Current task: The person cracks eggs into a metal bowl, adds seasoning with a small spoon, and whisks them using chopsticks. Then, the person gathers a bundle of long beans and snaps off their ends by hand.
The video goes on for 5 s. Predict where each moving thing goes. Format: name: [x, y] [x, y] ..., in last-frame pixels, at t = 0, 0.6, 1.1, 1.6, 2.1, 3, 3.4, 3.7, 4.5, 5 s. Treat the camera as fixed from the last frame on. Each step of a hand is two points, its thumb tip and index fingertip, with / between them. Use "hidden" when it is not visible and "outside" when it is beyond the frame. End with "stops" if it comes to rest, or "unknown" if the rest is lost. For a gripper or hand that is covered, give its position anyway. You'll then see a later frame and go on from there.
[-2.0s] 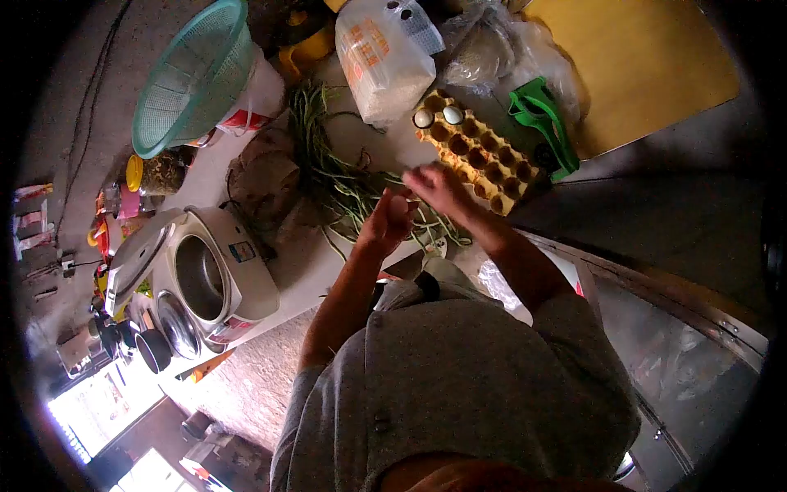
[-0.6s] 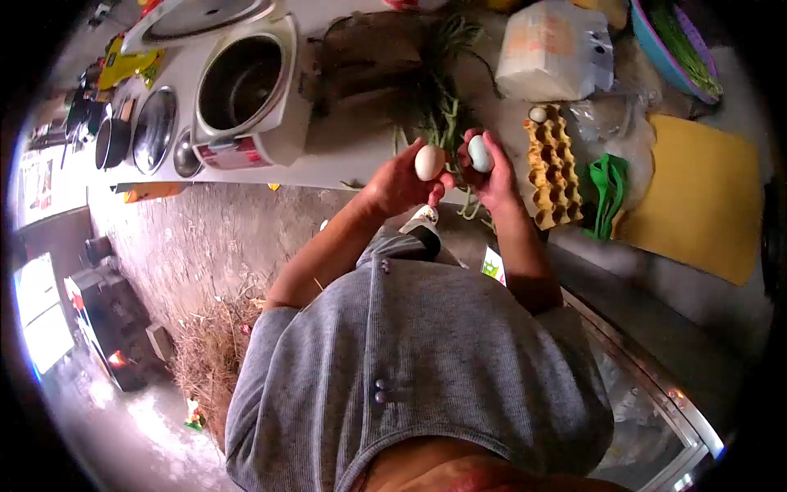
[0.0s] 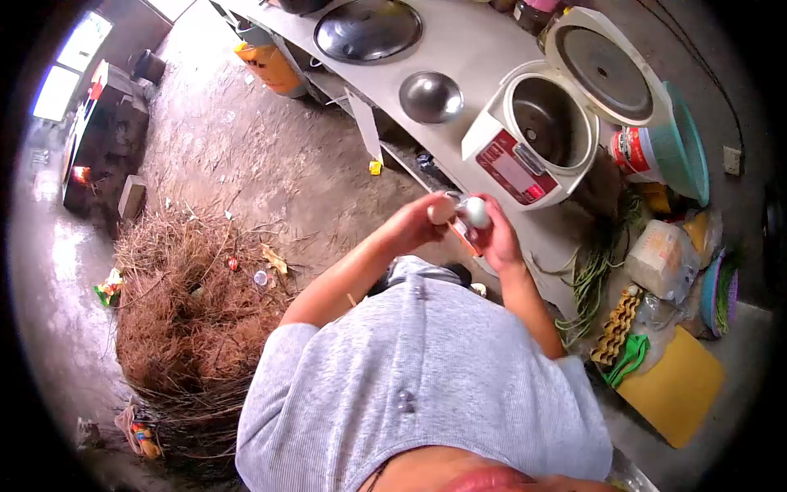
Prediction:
light brown egg: [440, 210] [381, 127] [411, 76] [410, 70] [411, 67] [433, 82] [431, 81] [433, 71] [420, 76] hidden
pale blue egg: [476, 213] [402, 111] [415, 45] [412, 48] hidden hidden hidden hidden [425, 104] [417, 103]
left hand: [437, 193]/[456, 205] [372, 117]/[384, 121] [404, 64]/[414, 77] [415, 58]/[417, 73] [417, 56]/[419, 68] [423, 82]/[441, 83] [424, 82]/[437, 83] [424, 69]/[442, 68] [413, 77]/[430, 70] [398, 80]/[415, 73]
right hand: [490, 203]/[477, 196] [399, 118]/[408, 111] [410, 58]/[429, 43] [409, 58]/[429, 53] [410, 69]/[421, 77] [426, 82]/[437, 87] [429, 93]/[441, 90] [435, 89]/[445, 88] [434, 96]/[441, 102] [404, 72]/[414, 76]

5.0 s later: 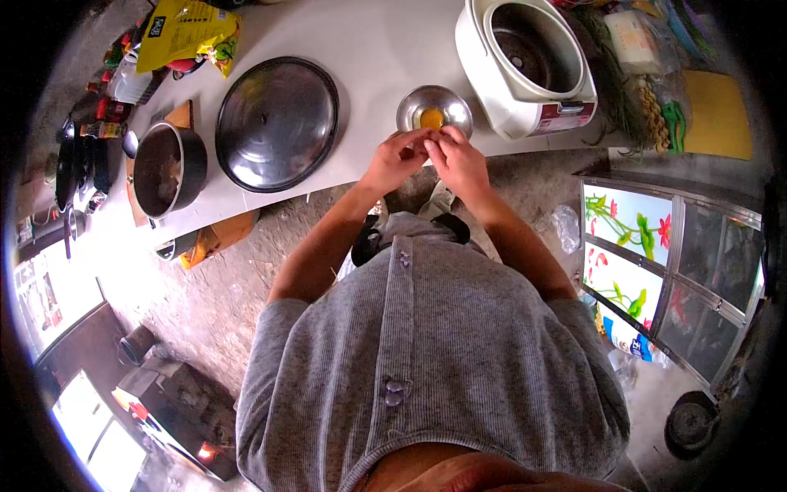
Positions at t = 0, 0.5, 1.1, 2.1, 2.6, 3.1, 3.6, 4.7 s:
pale blue egg: [461, 155] [456, 162] [470, 158] [632, 142] hidden hidden hidden [445, 142]
off-white egg: hidden hidden hidden hidden [644, 83] hidden hidden [421, 140]
left hand: [425, 154]/[426, 131] [362, 146]/[349, 130] [362, 145]/[342, 118] [550, 77]/[538, 58] [621, 104]/[624, 93] [625, 107]/[627, 97] [625, 155]/[625, 128] [411, 129]/[431, 136]
right hand: [430, 145]/[435, 136] [465, 158]/[453, 156] [473, 160]/[469, 155] [642, 130]/[634, 134] [643, 85]/[650, 82] [651, 80]/[649, 82] [620, 141]/[609, 144] [433, 154]/[449, 125]

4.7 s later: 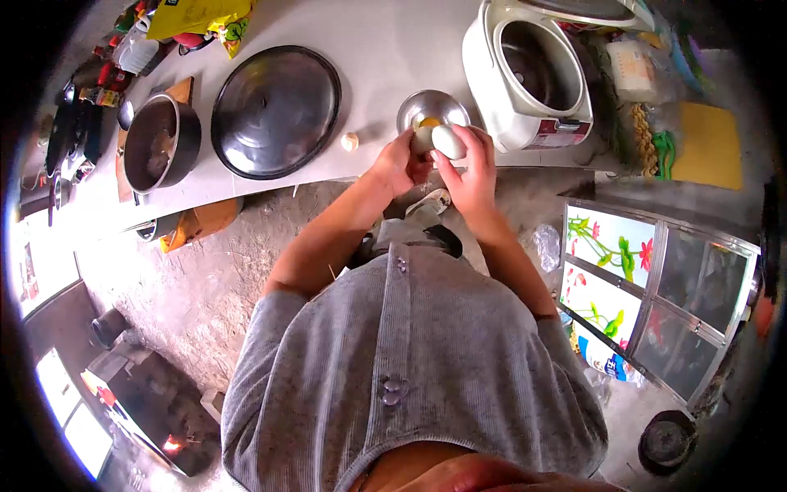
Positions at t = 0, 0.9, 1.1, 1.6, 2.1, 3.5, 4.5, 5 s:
pale blue egg: [449, 141] hidden hidden hidden hidden [427, 173] [388, 159] [371, 149]
off-white egg: [422, 140] [431, 133] [440, 132] [444, 121] [452, 121] [412, 133] hidden hidden
left hand: [412, 129]/[432, 138] [421, 110]/[433, 141] [436, 108]/[442, 142] [443, 130]/[442, 108] [435, 127]/[445, 109] [410, 144]/[404, 126] [366, 166]/[367, 148] [343, 161]/[335, 134]
right hand: [436, 152]/[455, 125] [447, 140]/[450, 127] [452, 142]/[454, 123] [453, 130]/[458, 111] [455, 132]/[459, 106] [426, 147]/[418, 137] [395, 154]/[389, 153] [375, 161]/[373, 136]

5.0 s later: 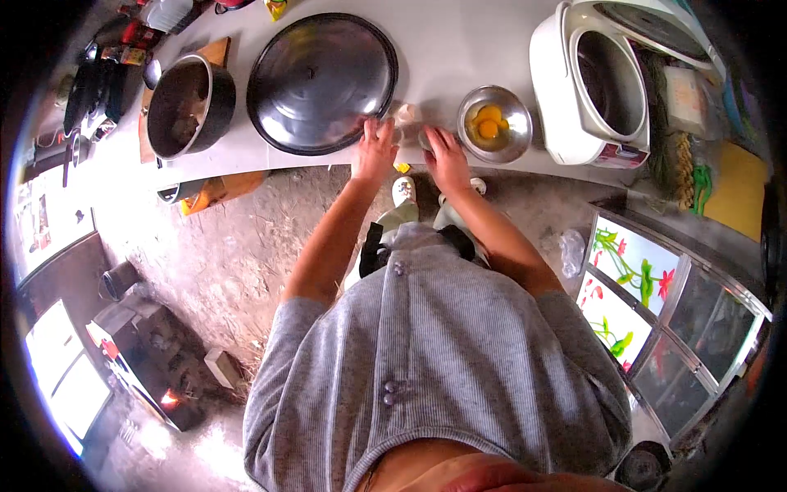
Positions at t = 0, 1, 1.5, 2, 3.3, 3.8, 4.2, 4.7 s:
pale blue egg: [427, 139] [513, 130] [521, 131] [511, 134] [512, 132] [510, 133] [508, 136] [539, 120]
left hand: [394, 147]/[389, 118] [406, 144]/[394, 117] [442, 135]/[424, 114] [512, 142]/[515, 142] [502, 136]/[509, 138] [500, 134]/[506, 138] [491, 134]/[496, 139] [483, 109]/[478, 105]
right hand: [429, 152]/[431, 127] [520, 135]/[519, 127] [532, 135]/[526, 132] [524, 141]/[514, 139] [521, 137]/[518, 140] [518, 140]/[516, 139] [524, 137]/[518, 135] [543, 127]/[546, 121]

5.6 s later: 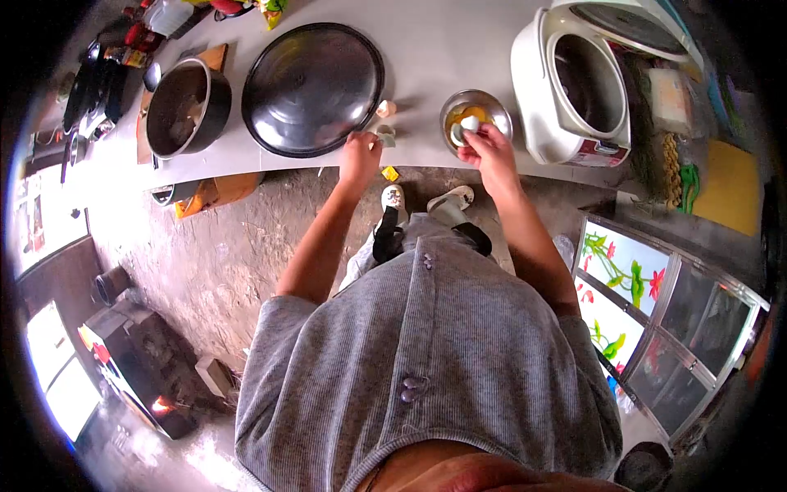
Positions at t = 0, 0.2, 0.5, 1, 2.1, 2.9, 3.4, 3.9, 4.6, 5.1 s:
pale blue egg: [465, 129] [409, 113] [381, 102] [397, 119] [357, 235] [234, 348] [195, 357] [139, 342] [95, 315] [92, 310]
off-white egg: [385, 134] [381, 131] [379, 135] [377, 142] [319, 231] [217, 353] [183, 365] [132, 350] [91, 321] [89, 316]
small metal bowl: [476, 123] [476, 123] [476, 123] [476, 123] [476, 123] [280, 211] [131, 203] [125, 161] hidden hidden
left hand: [379, 140]/[377, 140] [383, 139]/[378, 138] [386, 132]/[375, 129] [381, 147]/[367, 130] [324, 222]/[334, 210] [218, 350]/[218, 342] [189, 362]/[185, 356] [137, 349]/[135, 343] [94, 319]/[92, 314] [92, 313]/[90, 309]
right hand: [469, 131]/[468, 130] [411, 114]/[413, 111] [381, 102]/[388, 98] [396, 119]/[396, 113] [506, 152]/[510, 154] [313, 224]/[313, 219] [141, 207]/[142, 207] [129, 167]/[134, 168] [91, 226]/[96, 227] [74, 248]/[77, 248]

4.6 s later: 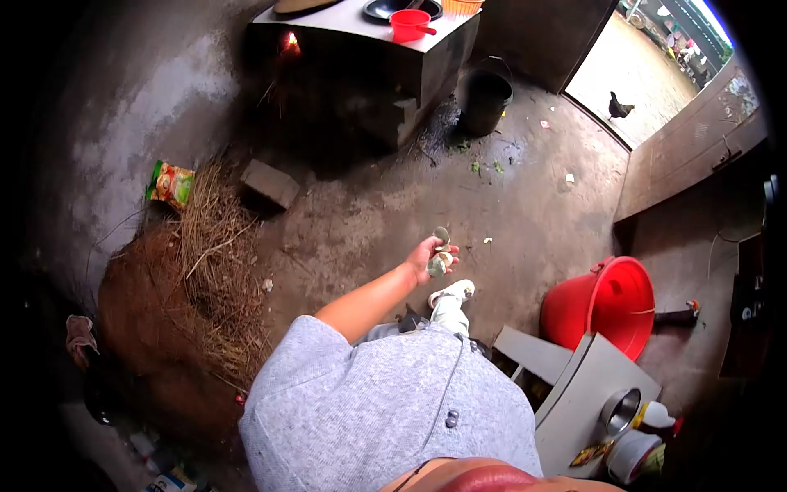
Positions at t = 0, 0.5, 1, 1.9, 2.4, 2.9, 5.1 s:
pale blue egg: [438, 263] [475, 151] [501, 53] hidden hidden hidden hidden
off-white egg: [441, 236] [472, 136] [506, 49] hidden hidden hidden hidden
left hand: [440, 238]/[451, 242] [472, 137]/[481, 143] [499, 53]/[499, 60] [500, 103]/[494, 101] [549, 42]/[545, 42] outside outside
right hand: [538, 385]/[526, 388] [584, 270]/[573, 281] [536, 270]/[525, 274] [558, 184]/[559, 187] [596, 174]/[595, 172] [621, 95]/[621, 93] [602, 60]/[604, 62]

